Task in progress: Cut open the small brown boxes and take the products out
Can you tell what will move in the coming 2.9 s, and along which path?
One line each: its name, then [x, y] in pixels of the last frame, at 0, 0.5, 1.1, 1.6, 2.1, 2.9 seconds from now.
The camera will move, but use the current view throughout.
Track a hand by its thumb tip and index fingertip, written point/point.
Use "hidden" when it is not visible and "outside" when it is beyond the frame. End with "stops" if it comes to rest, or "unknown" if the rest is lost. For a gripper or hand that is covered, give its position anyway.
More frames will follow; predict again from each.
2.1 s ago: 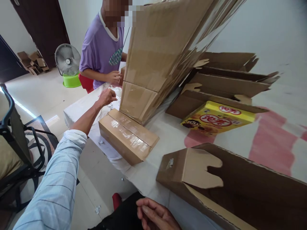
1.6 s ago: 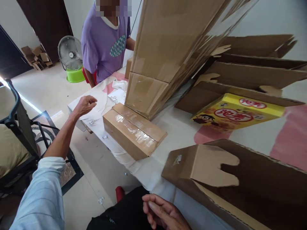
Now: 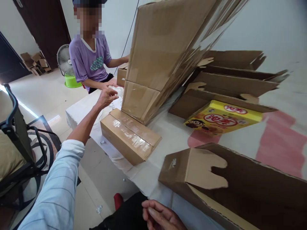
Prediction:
left hand: [117, 97]/[116, 97] [117, 90]/[119, 93] [103, 144]/[102, 140] [106, 146]/[107, 143] [103, 141]/[104, 144] [126, 99]/[123, 100]

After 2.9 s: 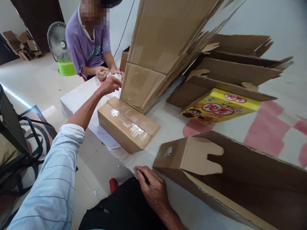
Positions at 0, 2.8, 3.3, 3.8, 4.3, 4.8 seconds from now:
small white paper scrap: [95, 192] [95, 192] [95, 192] [105, 181] hidden hidden
right hand: [138, 170]/[133, 172] [130, 163]/[130, 161] [131, 164]/[130, 161] [131, 164]/[130, 161] [129, 163]/[128, 160] [128, 167]/[127, 167]

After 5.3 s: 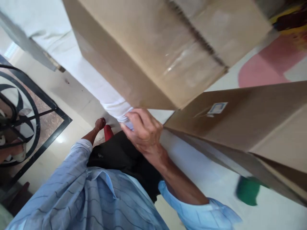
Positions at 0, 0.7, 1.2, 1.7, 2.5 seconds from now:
right hand: [125, 119]/[123, 117] [121, 120]/[119, 119] [117, 117]/[114, 117] [112, 115]/[112, 114] [199, 169]/[186, 161]

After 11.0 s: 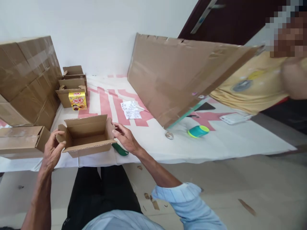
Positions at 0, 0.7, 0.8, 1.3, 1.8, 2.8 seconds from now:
open small brown cardboard box: [87, 136] [83, 136] [84, 135] [87, 134] [89, 140] [91, 152]
green utility knife: [120, 149] [127, 139] [129, 141] [120, 145] hidden hidden
left hand: [65, 141]/[64, 134] [67, 147]/[57, 136] [66, 147]/[57, 137] [68, 146]/[61, 137] [71, 153]/[65, 133] [75, 175]/[62, 142]
right hand: [113, 130]/[109, 124] [128, 142]/[126, 137] [130, 145]/[127, 140] [120, 149]/[119, 146] [112, 142]/[111, 132] [116, 152]/[115, 153]

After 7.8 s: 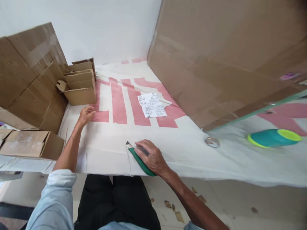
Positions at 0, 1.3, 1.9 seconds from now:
green utility knife: [140, 160] [120, 158] [125, 159]
taped small brown box: [33, 146] [33, 160] [42, 158]
right hand: [136, 148]/[134, 147] [117, 163]/[117, 156] [123, 163]/[123, 157]

